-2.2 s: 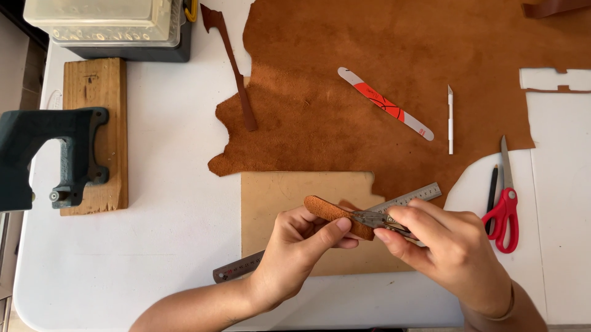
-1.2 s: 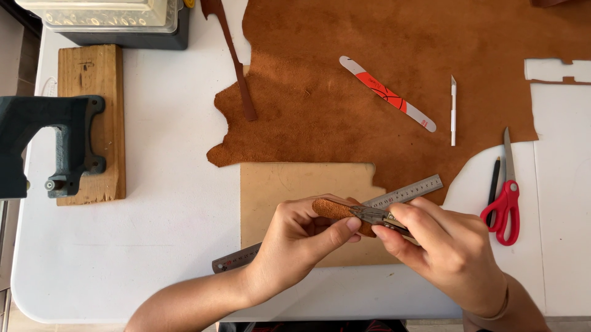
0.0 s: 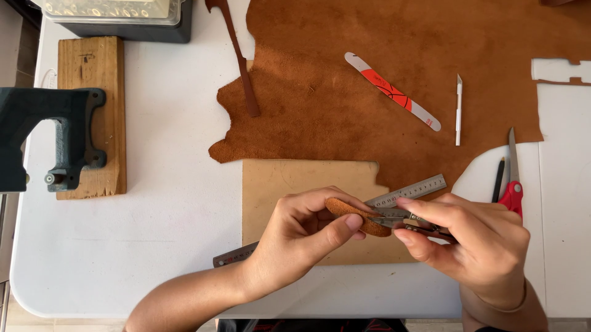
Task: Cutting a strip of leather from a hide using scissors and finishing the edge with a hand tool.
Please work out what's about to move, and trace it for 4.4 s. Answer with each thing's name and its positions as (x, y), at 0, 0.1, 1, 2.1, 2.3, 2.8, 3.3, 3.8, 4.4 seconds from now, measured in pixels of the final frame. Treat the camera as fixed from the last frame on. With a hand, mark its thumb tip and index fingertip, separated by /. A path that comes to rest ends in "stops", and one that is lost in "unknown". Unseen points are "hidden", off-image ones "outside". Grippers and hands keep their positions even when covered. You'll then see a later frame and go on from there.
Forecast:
short brown leather strip: (355, 213) (355, 213) (356, 220) (363, 223) (364, 221) (361, 214) (362, 215) (363, 217) (365, 219)
metal thread snips: (408, 221) (406, 221) (400, 228) (398, 225) (395, 219) (389, 213) (387, 213) (383, 214) (384, 219)
left hand: (358, 220)/(370, 218) (358, 220)/(370, 222) (361, 225)/(374, 223) (353, 216)/(376, 224) (352, 211)/(376, 219) (351, 205)/(372, 216) (352, 208)/(375, 219) (351, 211)/(371, 224) (354, 218)/(375, 226)
right hand: (401, 227)/(409, 202) (400, 228)/(408, 204) (398, 230)/(409, 211) (393, 226)/(405, 209) (389, 223)/(401, 203) (382, 217)/(396, 203) (380, 219)/(392, 202) (378, 220)/(387, 202) (377, 227)/(389, 204)

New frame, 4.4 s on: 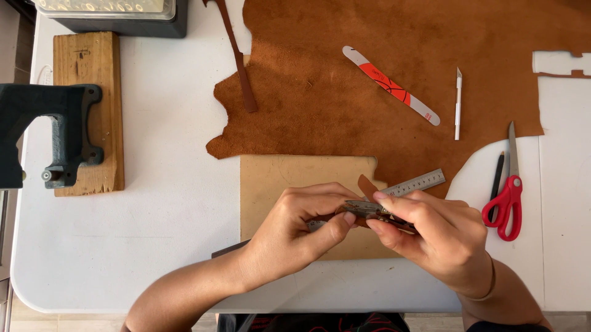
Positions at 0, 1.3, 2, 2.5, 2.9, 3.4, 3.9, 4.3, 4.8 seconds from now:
short brown leather strip: (362, 214) (360, 193) (359, 221) (362, 218) (364, 224) (361, 227) (356, 224) (352, 210) (346, 197)
metal thread snips: (381, 213) (410, 196) (397, 204) (391, 212) (392, 210) (387, 209) (387, 207) (382, 191) (379, 181)
left hand: (351, 212)/(372, 221) (355, 207)/(362, 180) (349, 208)/(356, 200) (348, 211)/(359, 206) (351, 214)/(358, 212) (349, 209)/(358, 208) (348, 204)/(356, 205) (343, 187)/(349, 191) (342, 178)/(345, 185)
right hand: (374, 221)/(387, 199) (377, 208)/(404, 185) (391, 221)/(399, 179) (384, 220)/(392, 195) (384, 220)/(394, 197) (384, 218)/(397, 202) (385, 213)/(396, 203) (376, 194)/(388, 191) (374, 182)/(386, 182)

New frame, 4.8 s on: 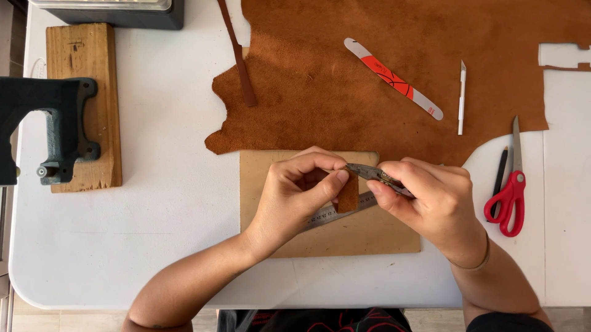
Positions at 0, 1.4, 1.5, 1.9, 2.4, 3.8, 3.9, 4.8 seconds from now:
short brown leather strip: (348, 194) (322, 190) (322, 191) (322, 198) (322, 203) (354, 175) (358, 179) (320, 185)
metal thread snips: (381, 177) (388, 191) (388, 193) (386, 198) (384, 203) (416, 171) (416, 175) (400, 204)
left hand: (344, 174)/(347, 181) (352, 189)/(358, 195) (352, 191)/(357, 198) (350, 199)/(357, 203) (346, 207)/(355, 211) (371, 231)/(346, 208) (369, 230)/(371, 234) (350, 208)/(345, 171)
right hand: (376, 177)/(389, 178) (384, 196)/(398, 187) (385, 198)/(398, 187) (384, 204)/(397, 192) (384, 208)/(394, 197) (385, 173)/(389, 181) (389, 176)/(392, 183) (401, 220)/(411, 193)

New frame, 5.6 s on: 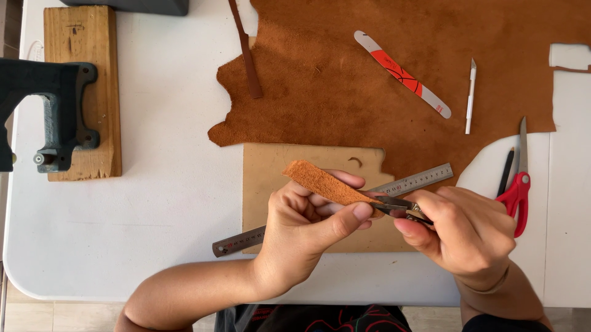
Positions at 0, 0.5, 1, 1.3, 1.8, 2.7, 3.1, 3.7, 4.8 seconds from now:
metal thread snips: (406, 208) (404, 211) (401, 210) (402, 209) (409, 213) (405, 214) (405, 215) (407, 215) (416, 220)
left hand: (365, 211)/(359, 187) (364, 213)/(360, 191) (363, 212)/(360, 192) (363, 211)/(358, 191) (364, 210)/(358, 191) (365, 213)/(358, 197) (366, 214)/(357, 200) (368, 216)/(359, 200) (369, 223)/(365, 195)
right hand: (404, 222)/(416, 198) (401, 223)/(414, 199) (399, 226)/(414, 200) (402, 225)/(418, 204) (408, 228)/(424, 208) (402, 230)/(423, 209) (402, 231)/(422, 210) (404, 229)/(423, 210) (413, 233)/(433, 212)

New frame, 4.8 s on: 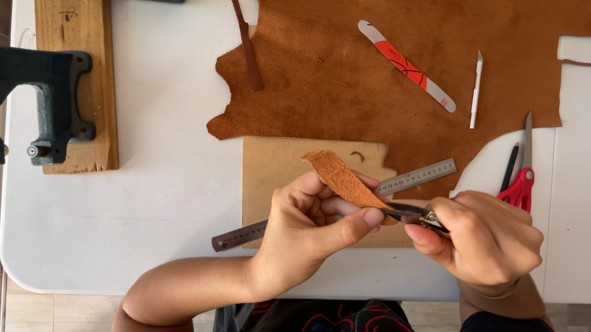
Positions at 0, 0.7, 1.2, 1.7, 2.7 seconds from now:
metal thread snips: (421, 217) (413, 207) (412, 207) (408, 205) (424, 196)
left hand: (374, 220)/(369, 191) (370, 210)/(363, 183) (371, 211)/(363, 188) (370, 210)/(361, 187) (364, 197)/(361, 176)
right hand: (418, 231)/(438, 209) (407, 220)/(431, 202) (404, 222)/(429, 203) (402, 221)/(427, 201) (409, 212)/(412, 189)

